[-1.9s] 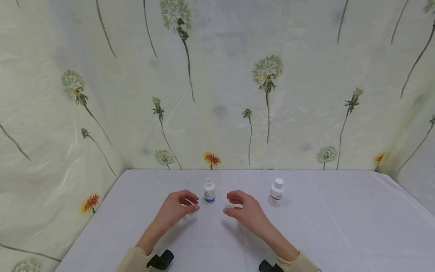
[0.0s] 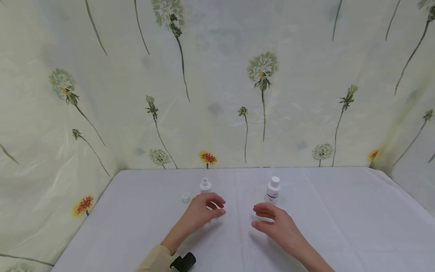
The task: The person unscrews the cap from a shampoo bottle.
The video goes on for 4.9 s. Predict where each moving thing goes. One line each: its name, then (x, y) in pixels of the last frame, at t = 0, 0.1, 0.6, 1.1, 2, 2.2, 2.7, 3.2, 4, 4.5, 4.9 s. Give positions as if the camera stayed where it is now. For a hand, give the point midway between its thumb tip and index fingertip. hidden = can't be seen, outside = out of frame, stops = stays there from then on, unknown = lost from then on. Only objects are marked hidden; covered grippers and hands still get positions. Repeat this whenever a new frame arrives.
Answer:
left hand: (233, 205) (235, 205) (242, 206) (248, 204) (257, 199) (258, 198) (262, 192) (264, 189) (266, 185) (271, 183) (273, 182)
right hand: (260, 212) (260, 212) (268, 213) (277, 211) (286, 206) (288, 203) (289, 200) (289, 198) (286, 193) (284, 191) unknown

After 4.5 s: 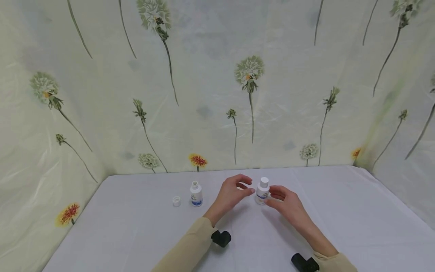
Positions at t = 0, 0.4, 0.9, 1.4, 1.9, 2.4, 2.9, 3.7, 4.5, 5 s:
small white shampoo bottle: (262, 193) (262, 193) (263, 193) (263, 194) (262, 195) (259, 198) (257, 200) (253, 203) (245, 206) (242, 208)
white screw cap: (264, 181) (264, 181) (264, 181) (264, 181) (264, 182) (261, 185) (259, 186) (255, 189) (246, 191) (242, 195)
left hand: (260, 183) (262, 182) (268, 180) (272, 179) (271, 181) (269, 182) (267, 184) (262, 187) (255, 189) (251, 191)

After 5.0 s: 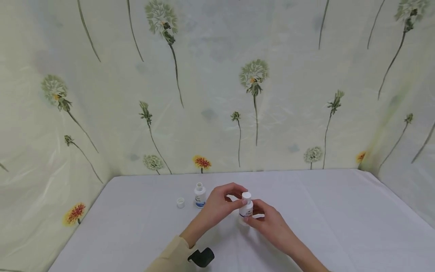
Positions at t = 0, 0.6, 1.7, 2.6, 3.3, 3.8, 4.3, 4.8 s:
small white shampoo bottle: (246, 210) (240, 215) (239, 225) (238, 223) (242, 220) stops
white screw cap: (246, 196) (241, 200) (238, 210) (235, 210) (235, 209) (232, 211) stops
left hand: (255, 193) (249, 197) (249, 206) (247, 209) (245, 204) stops
right hand: (250, 207) (244, 211) (244, 222) (242, 220) (246, 216) stops

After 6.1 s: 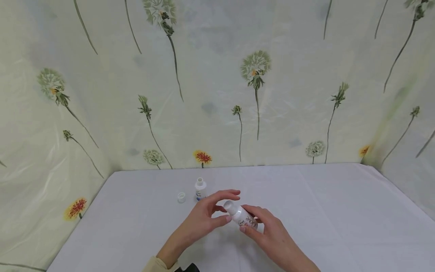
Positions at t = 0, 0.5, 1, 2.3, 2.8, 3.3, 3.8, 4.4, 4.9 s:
left hand: (244, 204) (241, 205) (240, 206) (239, 204) (239, 206) (240, 206) (237, 208) (237, 210) (236, 212)

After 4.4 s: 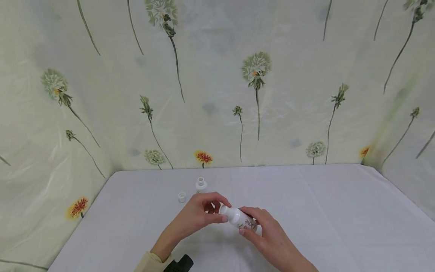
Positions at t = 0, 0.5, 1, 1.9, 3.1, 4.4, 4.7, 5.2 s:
small white shampoo bottle: (242, 220) (241, 221) (242, 221) (243, 219) (245, 216) (247, 213) (250, 210) (253, 208)
right hand: (245, 218) (246, 219) (246, 219) (248, 217) (249, 213) (251, 210) (254, 208) (257, 207)

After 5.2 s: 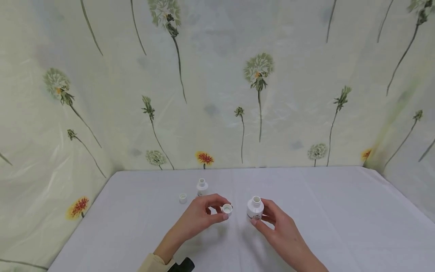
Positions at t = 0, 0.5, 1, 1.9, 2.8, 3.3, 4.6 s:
small white shampoo bottle: (255, 209) (260, 206) (265, 201) (272, 199) (277, 195) (278, 192) (280, 189)
white screw cap: (227, 209) (225, 208) (229, 205) (237, 204) (245, 198) (252, 197) (258, 193)
left hand: (238, 208) (236, 208) (239, 204) (247, 202) (255, 197) (262, 197) (268, 194)
right hand: (259, 208) (263, 205) (267, 200) (276, 196) (283, 193) (284, 191) (286, 187)

